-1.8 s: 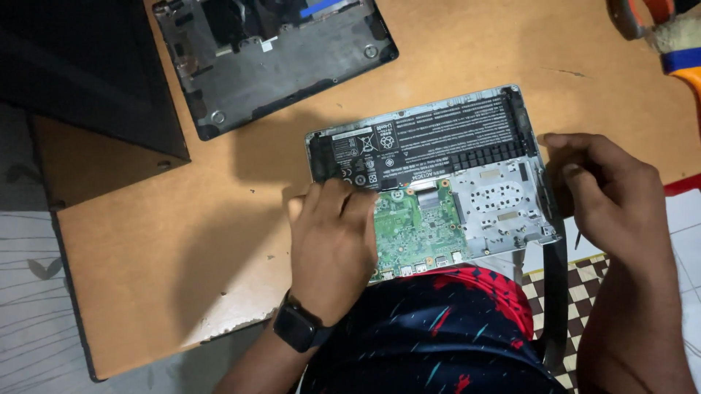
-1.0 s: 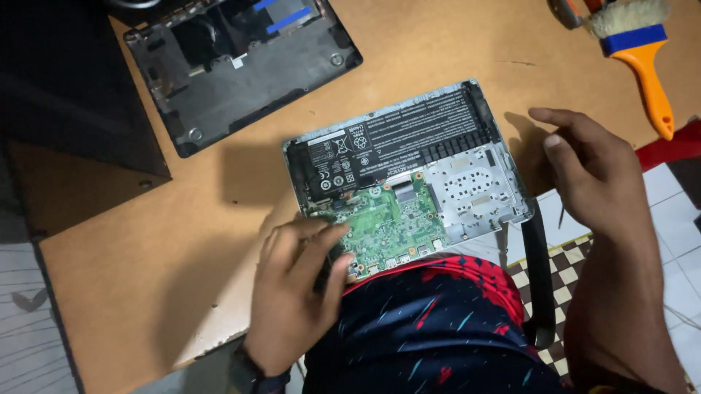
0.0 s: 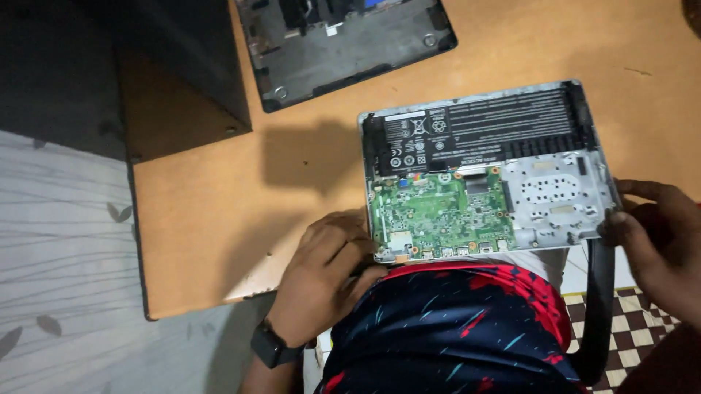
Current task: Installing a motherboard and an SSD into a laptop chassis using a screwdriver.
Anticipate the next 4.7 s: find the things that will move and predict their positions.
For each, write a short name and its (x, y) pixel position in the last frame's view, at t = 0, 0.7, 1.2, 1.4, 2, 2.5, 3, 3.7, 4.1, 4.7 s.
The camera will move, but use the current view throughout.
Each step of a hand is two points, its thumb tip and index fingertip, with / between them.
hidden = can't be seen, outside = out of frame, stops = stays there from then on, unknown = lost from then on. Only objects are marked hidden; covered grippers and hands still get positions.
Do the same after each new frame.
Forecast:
open laptop chassis with battery and green motherboard: (485, 173) (528, 188) (530, 182) (533, 180) (577, 172) (552, 178) (503, 137) (506, 126) (499, 135) (502, 126)
left hand: (385, 269)/(374, 252) (400, 281)/(397, 257) (405, 251)/(365, 176) (405, 248)/(361, 175) (428, 284)/(431, 255) (421, 290)/(398, 273) (411, 273)/(391, 261) (455, 258)/(453, 284) (449, 257)/(430, 277) (461, 277)/(398, 287)
right hand: (613, 216)/(613, 187) (689, 208)/(643, 180) outside/(669, 170) outside/(683, 164) outside outside (605, 219)/(584, 216) (559, 204)/(540, 166) (551, 211)/(531, 181) (560, 225)/(547, 213)

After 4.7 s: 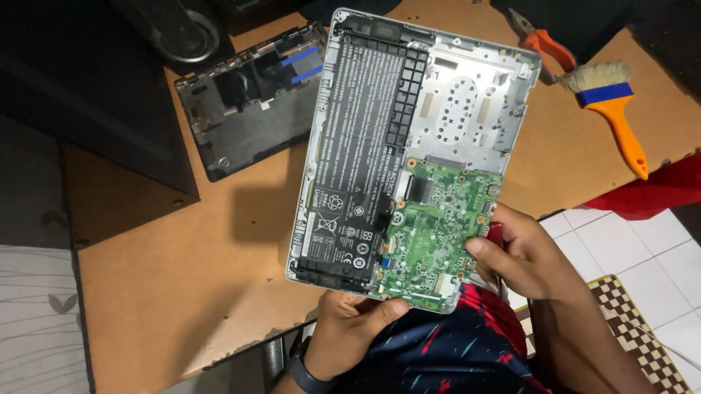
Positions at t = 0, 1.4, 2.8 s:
open laptop chassis with battery and green motherboard: (407, 170) (421, 175) (418, 211)
left hand: (405, 304)/(350, 326) (324, 266)/(321, 227) (326, 268)/(332, 229)
right hand: (471, 242)/(462, 234) (485, 233)/(494, 238) (489, 252)/(503, 265)

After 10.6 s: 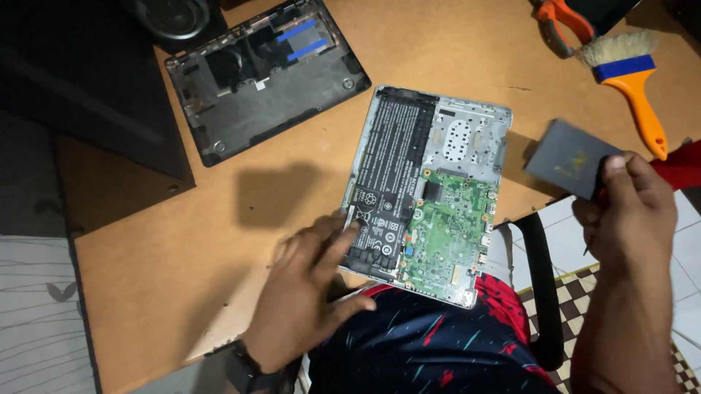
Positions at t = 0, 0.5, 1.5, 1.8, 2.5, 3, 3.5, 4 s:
open laptop chassis with battery and green motherboard: (422, 192) (420, 194) (375, 201) (378, 201) (389, 200) (428, 201) stops
black SSD with yellow logo and white label: (573, 160) (509, 96) (485, 163) (463, 171) (466, 184) (506, 200) stops
small red-handled screwdriver: (594, 235) hidden hidden hidden (530, 166) hidden hidden hidden
left hand: (377, 303)/(359, 228) (385, 342)/(381, 313) (309, 249)/(299, 211) (308, 247)/(297, 202) (316, 246)/(300, 198) (350, 232)/(344, 181) stops
right hand: (614, 159)/(608, 183) (539, 70)/(534, 92) (507, 149)/(507, 155) (483, 145)/(488, 139) (492, 165)/(490, 149) (513, 223)/(543, 167) (507, 220)/(534, 168) (527, 242)/(519, 170)

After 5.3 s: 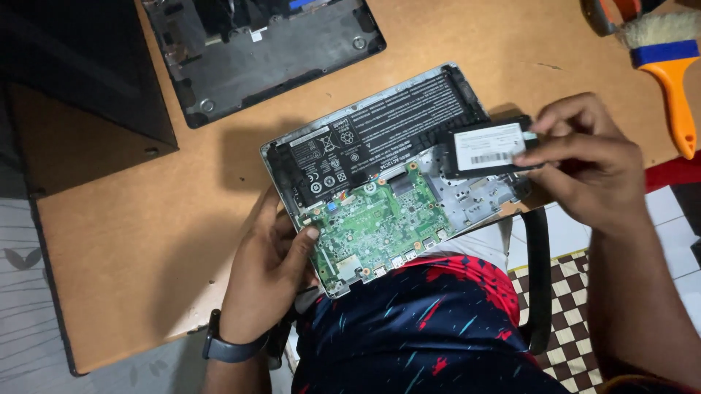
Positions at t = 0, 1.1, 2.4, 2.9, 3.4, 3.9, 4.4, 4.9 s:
open laptop chassis with battery and green motherboard: (394, 177) (387, 161) (395, 166) (389, 164) (401, 176) (408, 178) (381, 153) (384, 165)
black SSD with yellow logo and white label: (490, 148) (494, 163) (483, 167) (476, 167) (486, 174) (489, 179) (465, 160) (472, 169)
small red-handled screwdriver: hidden hidden hidden (512, 223) (512, 223) (513, 219) (531, 202) (553, 182)
left hand: (315, 228)/(297, 171) (310, 242)/(272, 179) (304, 243)/(264, 184) (306, 240)/(267, 184) (312, 257)/(287, 218) (312, 268)/(292, 240) (303, 233)/(264, 173) (301, 229)/(267, 173)
right hand: (519, 168)/(520, 154) (531, 165)/(542, 149) (519, 157)/(531, 151) (514, 158)/(523, 152) (523, 164)/(533, 155) (524, 165)/(536, 157) (508, 158)/(531, 141) (519, 152)/(516, 136)

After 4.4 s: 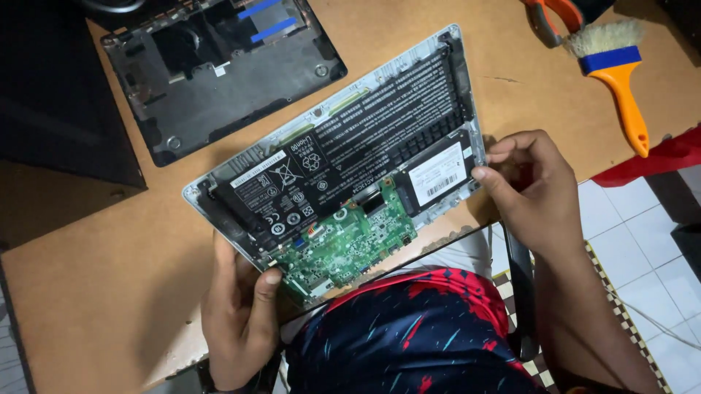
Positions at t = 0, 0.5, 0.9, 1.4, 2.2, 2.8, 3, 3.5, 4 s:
open laptop chassis with battery and green motherboard: (353, 175) (358, 187) (369, 213) (382, 212) (391, 187) stops
black SSD with yellow logo and white label: (438, 174) (443, 183) (442, 194) (447, 198) (465, 184) (466, 183) (466, 189) stops
small red-handled screwdriver: (501, 213) (519, 192) (533, 175) (540, 182) hidden hidden hidden hidden hidden
left hand: (273, 266)/(230, 207) (271, 263)/(235, 207) (238, 245)/(235, 190) (243, 232)/(252, 185) (297, 228)/(275, 184) (300, 236)/(275, 186) (301, 237)/(273, 186) (262, 275)/(265, 257) (170, 239)/(182, 220)
right hand: (476, 171)/(496, 152) (485, 165)/(481, 149) (494, 174)/(478, 134) (496, 183)/(485, 141) (512, 180)/(506, 173) (517, 180)/(514, 164) (518, 185)/(513, 169) (515, 188)/(512, 175) (473, 207)/(507, 181)

